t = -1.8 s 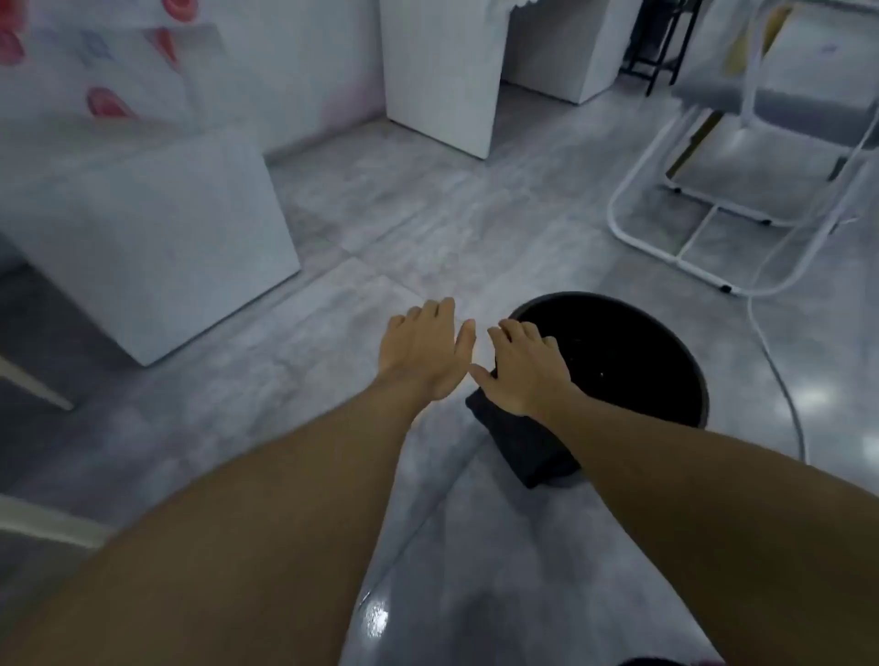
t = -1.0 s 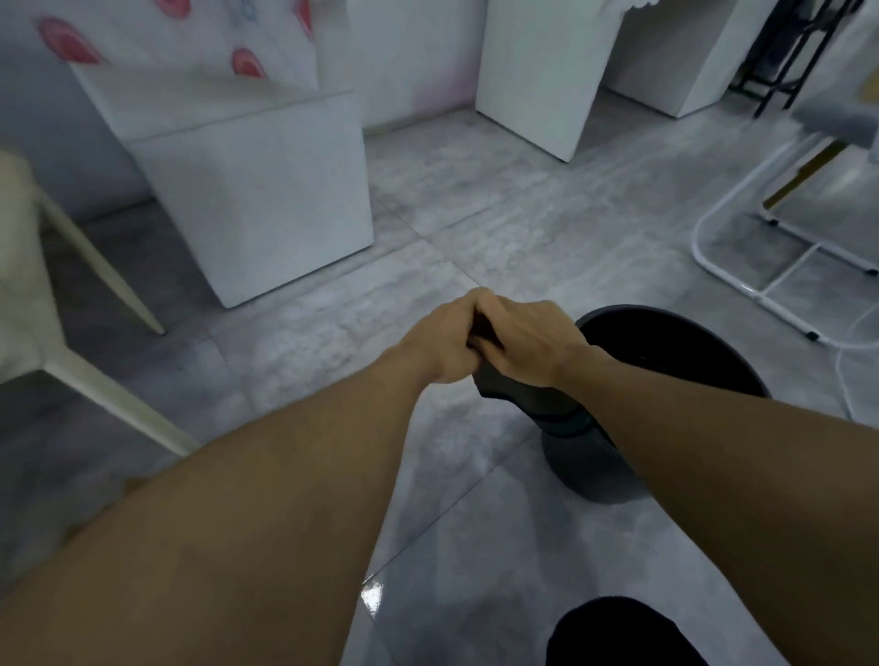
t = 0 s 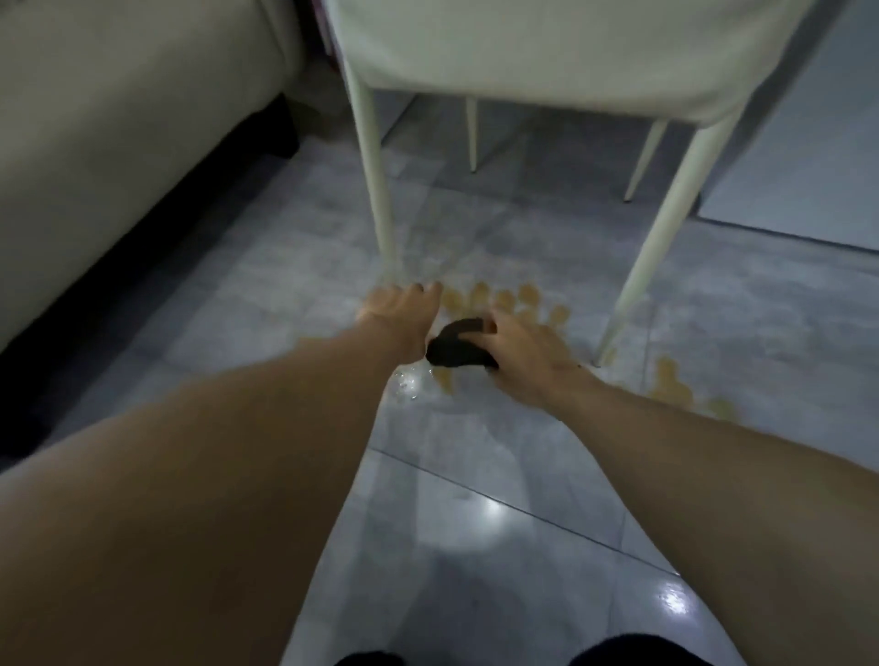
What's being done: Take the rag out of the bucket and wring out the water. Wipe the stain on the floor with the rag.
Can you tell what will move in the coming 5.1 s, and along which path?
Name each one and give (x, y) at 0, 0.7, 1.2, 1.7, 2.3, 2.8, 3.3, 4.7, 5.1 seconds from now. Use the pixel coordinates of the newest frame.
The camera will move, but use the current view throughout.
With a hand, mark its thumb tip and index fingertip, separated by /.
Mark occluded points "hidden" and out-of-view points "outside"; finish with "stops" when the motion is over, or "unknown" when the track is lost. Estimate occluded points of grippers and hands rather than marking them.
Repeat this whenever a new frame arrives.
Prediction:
dark cleaning rag: (463, 346) (416, 404) (360, 383) (329, 390) (333, 363) (319, 338) (291, 352) (399, 419) (469, 387)
left hand: (414, 334)/(427, 295) (387, 378)/(372, 352) (277, 400)/(232, 396) (277, 400)/(242, 388) (278, 396)/(237, 389) (273, 394)/(231, 390) (267, 395)/(236, 387) (290, 404)/(276, 388) (388, 355)/(378, 337)
right hand: (487, 361)/(467, 340) (376, 408)/(406, 357) (315, 391)/(361, 346) (299, 410)/(335, 357) (305, 381)/(340, 325) (285, 356)/(318, 309) (250, 372)/(284, 324) (365, 444)/(377, 391) (433, 401)/(453, 356)

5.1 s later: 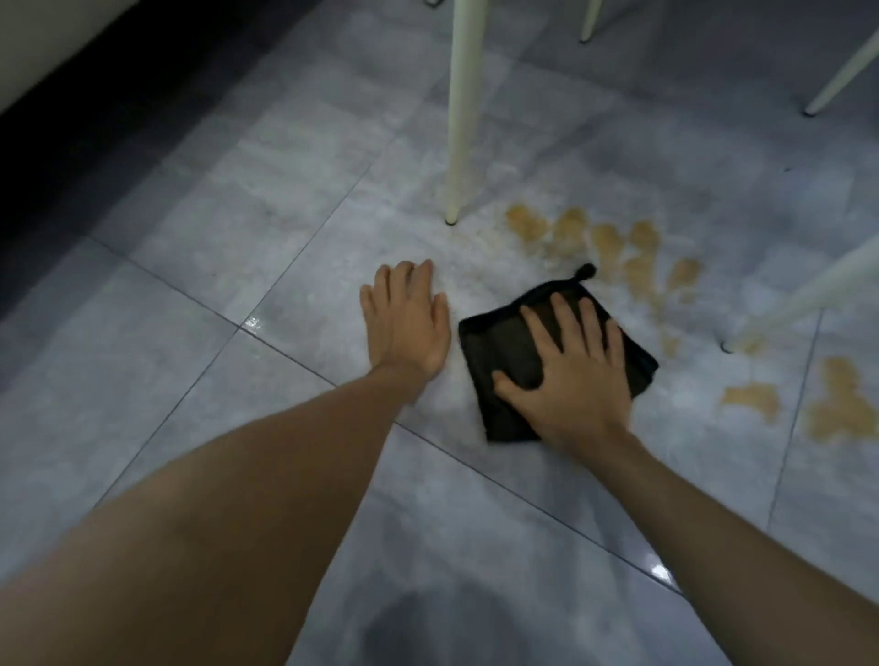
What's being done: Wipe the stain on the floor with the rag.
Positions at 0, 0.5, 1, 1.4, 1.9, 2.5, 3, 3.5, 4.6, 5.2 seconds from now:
dark cleaning rag: (552, 360) (548, 276) (584, 241) (560, 216) (559, 223) (635, 354) (663, 285) (612, 201) (622, 372) (779, 410)
left hand: (437, 296)/(423, 268) (448, 295)/(425, 254) (464, 295)/(429, 252) (467, 298)/(438, 254) (461, 298)/(436, 255) (460, 293)/(445, 280) (539, 305)/(528, 259) (537, 302)/(510, 260) (524, 309)/(530, 271) (680, 370)/(681, 339)
right hand: (496, 371)/(528, 310) (505, 272)/(524, 238) (533, 235)/(571, 202) (507, 213)/(537, 182) (508, 223)/(537, 189) (586, 353)/(610, 307) (613, 264)/(708, 253) (597, 175)/(621, 175) (586, 372)/(604, 329) (725, 388)/(766, 358)

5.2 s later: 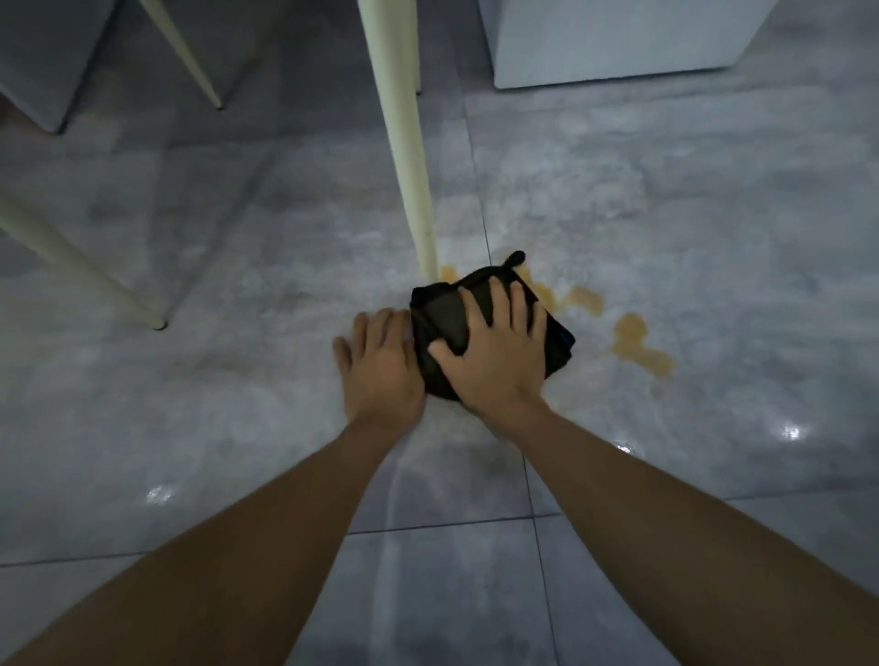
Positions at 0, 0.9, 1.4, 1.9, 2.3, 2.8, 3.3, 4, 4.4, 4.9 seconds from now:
dark cleaning rag: (488, 330) (498, 260) (517, 334) (660, 393) (694, 366) (662, 280) (584, 253) (687, 411) (623, 459) (523, 483)
left hand: (403, 344)/(401, 315) (417, 341)/(404, 301) (424, 338)/(413, 301) (490, 347)/(478, 318) (551, 326)/(535, 284) (543, 324)/(529, 280) (525, 329)/(505, 279) (544, 357)/(535, 318) (467, 379)/(466, 347) (374, 406)/(370, 370)
right hand: (438, 338)/(465, 295) (434, 259)/(474, 224) (469, 339)/(493, 299) (603, 387)/(638, 353) (633, 354)/(676, 323) (600, 272)/(639, 244) (530, 248)/(560, 217) (632, 418)/(656, 365) (576, 480)/(584, 413) (484, 525)/(478, 445)

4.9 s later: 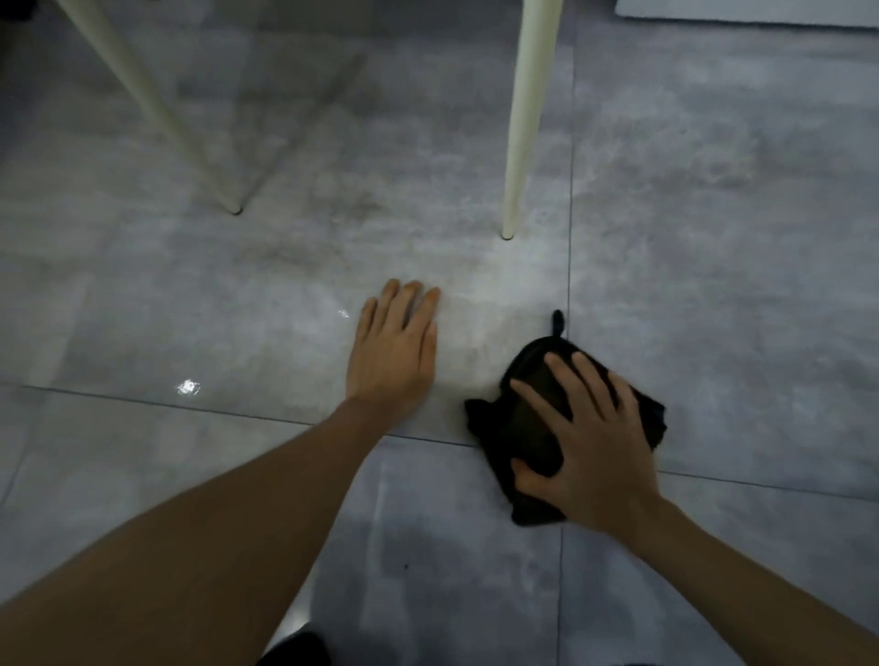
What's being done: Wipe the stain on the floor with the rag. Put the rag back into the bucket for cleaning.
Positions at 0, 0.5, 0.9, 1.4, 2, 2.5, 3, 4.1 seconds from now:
dark cleaning rag: (560, 426) (459, 396) (349, 408) (247, 379) (163, 307) (208, 362) (379, 367) (603, 412)
left hand: (429, 325)/(429, 291) (295, 364)/(284, 332) (184, 370)/(158, 341) (121, 394)/(114, 368) (77, 411)/(57, 376) (94, 403)/(89, 363) (289, 369)/(288, 330) (575, 363)/(534, 341)
right hand: (514, 455)/(523, 383) (419, 432)/(418, 362) (313, 453)/(308, 384) (211, 422)/(204, 358) (106, 349)/(124, 291) (160, 411)/(165, 347) (332, 405)/(336, 343) (624, 361)/(681, 333)

